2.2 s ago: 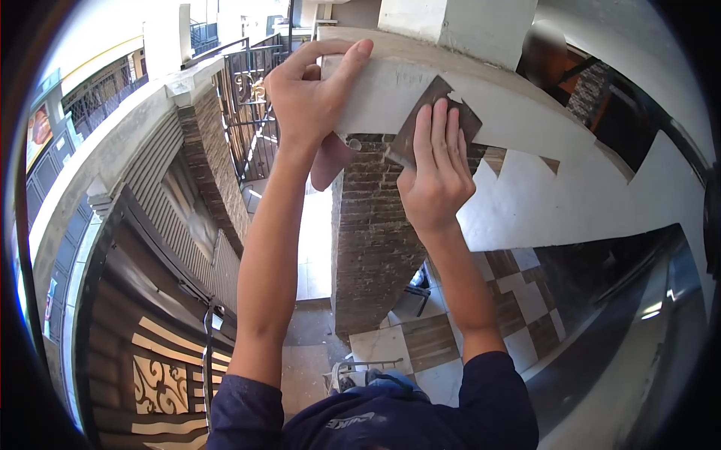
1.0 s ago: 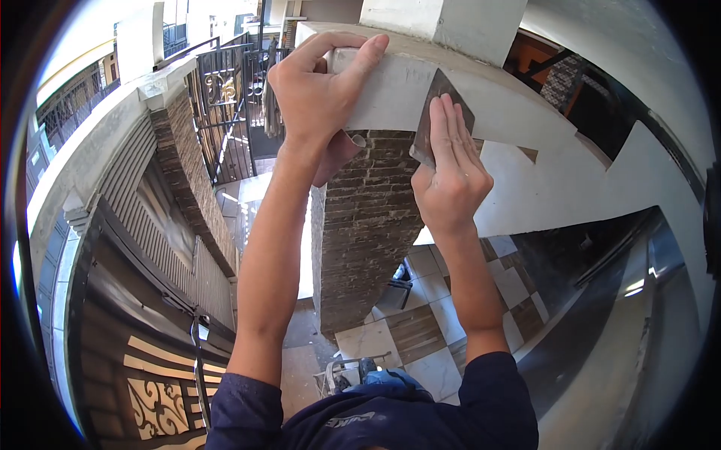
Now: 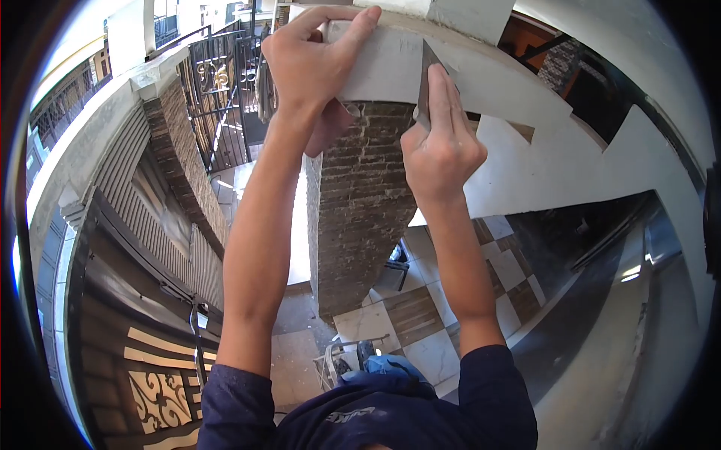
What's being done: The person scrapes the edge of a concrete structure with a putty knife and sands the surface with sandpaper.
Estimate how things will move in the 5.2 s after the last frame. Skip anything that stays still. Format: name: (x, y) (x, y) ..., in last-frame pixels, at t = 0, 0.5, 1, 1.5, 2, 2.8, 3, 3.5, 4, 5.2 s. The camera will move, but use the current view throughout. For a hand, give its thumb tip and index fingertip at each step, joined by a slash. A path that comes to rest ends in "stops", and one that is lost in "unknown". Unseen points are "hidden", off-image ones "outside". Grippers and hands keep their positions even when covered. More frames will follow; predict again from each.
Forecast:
flat metal putty knife: (430, 88) (422, 101) (430, 104) (444, 84) (429, 91) (416, 85) (412, 80) (448, 67) (440, 105) (465, 117)
reddish sandpaper piece: (329, 126) (330, 133) (330, 128) (329, 127) (331, 123) (329, 122) (326, 122) (326, 122) (329, 123) (413, 217)
left hand: (374, 18)/(352, 15) (369, 10)/(355, 15) (372, 12)/(352, 10) (373, 12)/(350, 10) (369, 11)/(351, 12) (368, 11)/(348, 9) (365, 11)/(345, 9) (365, 7)/(344, 6) (362, 12)/(345, 14) (448, 123)/(437, 138)
right hand: (422, 115)/(436, 67) (419, 127)/(424, 79) (422, 131)/(426, 82) (431, 111)/(444, 64) (417, 126)/(432, 69) (407, 118)/(427, 66) (397, 112)/(422, 66) (426, 93)/(458, 61) (429, 137)/(440, 85) (455, 125)/(456, 103)

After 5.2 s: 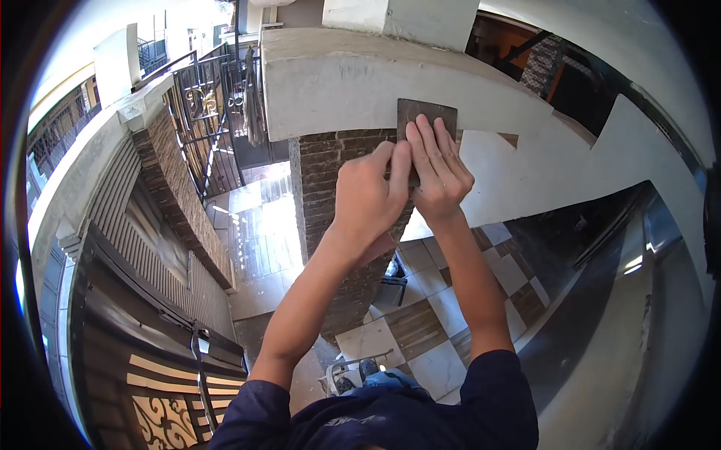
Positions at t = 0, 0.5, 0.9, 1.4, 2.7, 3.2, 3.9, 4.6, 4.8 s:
flat metal putty knife: (425, 137) (428, 140) (431, 128) (429, 137) (440, 151) (439, 129) (461, 90) (431, 126) (431, 125)
reddish sandpaper piece: (377, 247) (395, 243) (395, 241) (392, 249) (412, 257) (413, 234) (435, 190) (405, 237) (405, 238)
left hand: (405, 147)/(397, 162) (407, 152)/(399, 171) (410, 137)/(405, 156) (415, 141)/(407, 157) (431, 156)/(424, 176) (419, 136)/(413, 155) (448, 93)/(435, 113) (411, 135)/(404, 153) (410, 133)/(403, 152)
right hand: (416, 147)/(414, 123) (412, 152)/(412, 131) (418, 144)/(416, 118) (420, 149)/(420, 123) (430, 162)/(431, 139) (429, 144)/(428, 122) (446, 102)/(448, 84) (417, 145)/(416, 122) (417, 143)/(417, 119)

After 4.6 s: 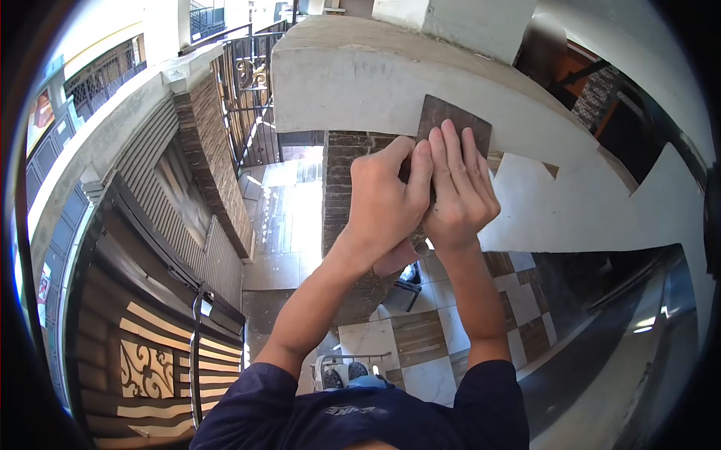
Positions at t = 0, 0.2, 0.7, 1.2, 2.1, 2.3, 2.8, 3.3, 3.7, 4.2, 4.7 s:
flat metal putty knife: (451, 139) (451, 139) (446, 135) (450, 134) (455, 152) (459, 145) (459, 149) (463, 150) (442, 146) (444, 149) (445, 153)
reddish sandpaper piece: (397, 258) (397, 259) (393, 253) (394, 257) (403, 271) (405, 263) (408, 262) (411, 264) (390, 266) (392, 270) (385, 270)
left hand: (425, 147)/(415, 165) (425, 144)/(416, 164) (420, 143)/(413, 167) (427, 136)/(418, 156) (435, 153)/(424, 169) (437, 148)/(426, 162) (439, 146)/(432, 157) (442, 153)/(433, 168) (420, 143)/(414, 158) (427, 143)/(422, 157) (423, 151)/(416, 162)
right hand: (432, 159)/(436, 133) (433, 157)/(437, 130) (429, 156)/(434, 130) (432, 149)/(439, 122) (437, 166)/(444, 144) (442, 158)/(447, 135) (441, 161)/(447, 135) (445, 167)/(453, 140) (424, 163)/(430, 135) (429, 163)/(437, 136) (427, 166)/(436, 142)

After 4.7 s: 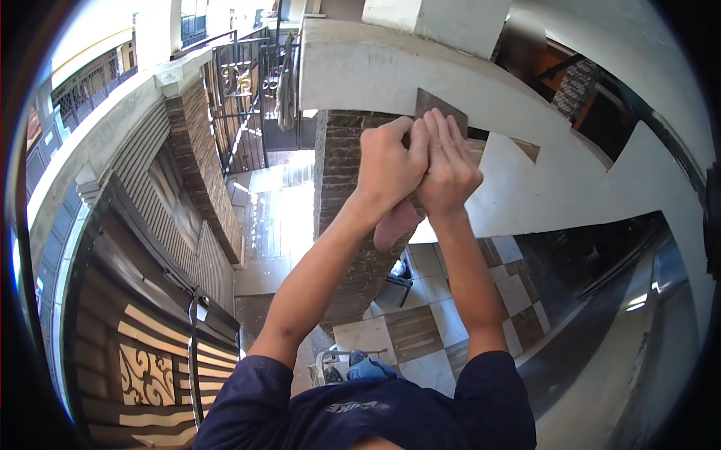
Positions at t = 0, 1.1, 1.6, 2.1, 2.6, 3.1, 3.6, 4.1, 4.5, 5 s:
flat metal putty knife: (439, 125) (447, 106) (453, 106) (450, 113) (449, 119) (458, 116) (414, 126) (406, 110) (418, 98) (415, 113)
reddish sandpaper piece: (395, 225) (398, 202) (405, 200) (406, 206) (406, 211) (414, 210) (367, 216) (358, 203) (375, 187) (377, 204)
left hand: (422, 123)/(416, 134) (429, 106)/(419, 117) (437, 107)/(428, 122) (437, 113)/(428, 129) (437, 121)/(429, 136) (449, 115)/(440, 128) (387, 120)/(379, 143) (382, 93)/(371, 122) (396, 77)/(382, 105) (397, 91)/(383, 120)
right hand: (425, 136)/(431, 117) (425, 121)/(435, 101) (434, 117)/(443, 99) (435, 129)/(443, 109) (436, 132)/(443, 115) (444, 128)/(451, 109) (420, 165)/(434, 115) (429, 96)/(411, 107) (439, 82)/(426, 90) (437, 100)/(425, 105)

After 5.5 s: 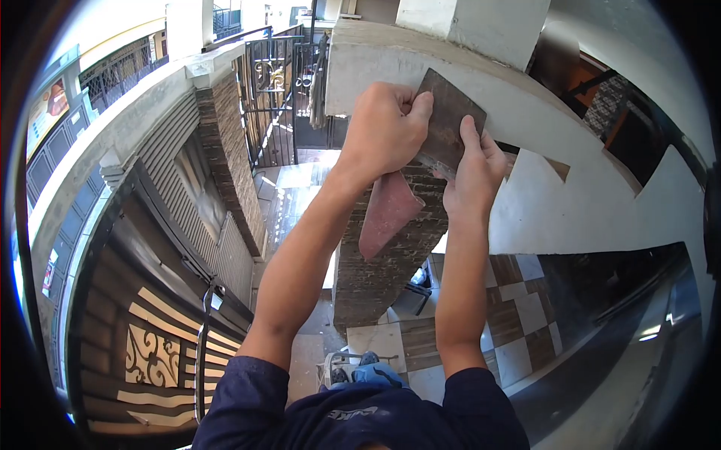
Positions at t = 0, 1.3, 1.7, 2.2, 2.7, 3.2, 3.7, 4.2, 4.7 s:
flat metal putty knife: (445, 121) (460, 120) (457, 134) (451, 120) (442, 131) (440, 141) (384, 177) (378, 179) (423, 126)
reddish sandpaper piece: (389, 211) (412, 213) (406, 221) (394, 212) (385, 220) (378, 224) (319, 253) (309, 257) (348, 207)
left hand: (427, 99)/(413, 126) (439, 89)/(432, 116) (437, 112)/(422, 140) (425, 96)/(414, 125) (425, 106)/(409, 129) (419, 111)/(402, 135) (359, 150)/(341, 177) (349, 152)/(333, 178) (405, 95)/(388, 113)
right hand: (470, 115)/(456, 116) (484, 108)/(475, 110) (475, 129)/(464, 129) (470, 116)/(460, 115) (466, 129)/(454, 129) (492, 83)/(513, 68) (444, 94)/(457, 57) (437, 108)/(458, 69) (438, 110)/(431, 109)

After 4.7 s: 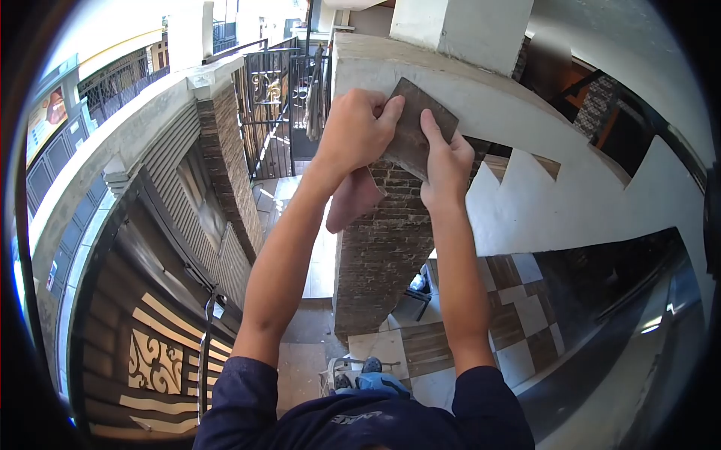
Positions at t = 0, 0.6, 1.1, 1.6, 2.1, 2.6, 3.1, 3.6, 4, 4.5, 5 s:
flat metal putty knife: (417, 127) (428, 130) (441, 111) (419, 122) (428, 127) (449, 141) (451, 146) (453, 135) (472, 133) (428, 121) (437, 105)
reddish sandpaper piece: (354, 199) (369, 196) (385, 177) (363, 184) (371, 179) (399, 195) (406, 203) (403, 193) (430, 173) (380, 206) hidden
left hand: (401, 101)/(387, 117) (419, 105)/(403, 118) (425, 81)/(409, 101) (408, 92)/(392, 102) (426, 96)/(409, 104) (443, 114)/(425, 125) (442, 122)/(425, 135) (444, 98)/(430, 106) (473, 95)/(455, 98) (428, 117)/(408, 127) (435, 90)/(414, 107)
right hand: (430, 113)/(424, 113) (444, 118)/(437, 116) (452, 100)/(448, 97) (430, 112)/(424, 110) (445, 121)/(434, 122) (466, 131)/(454, 130) (466, 135)/(455, 133) (465, 122)/(456, 122) (485, 120)/(467, 115) (448, 125)/(422, 119) (424, 152)/(445, 137)

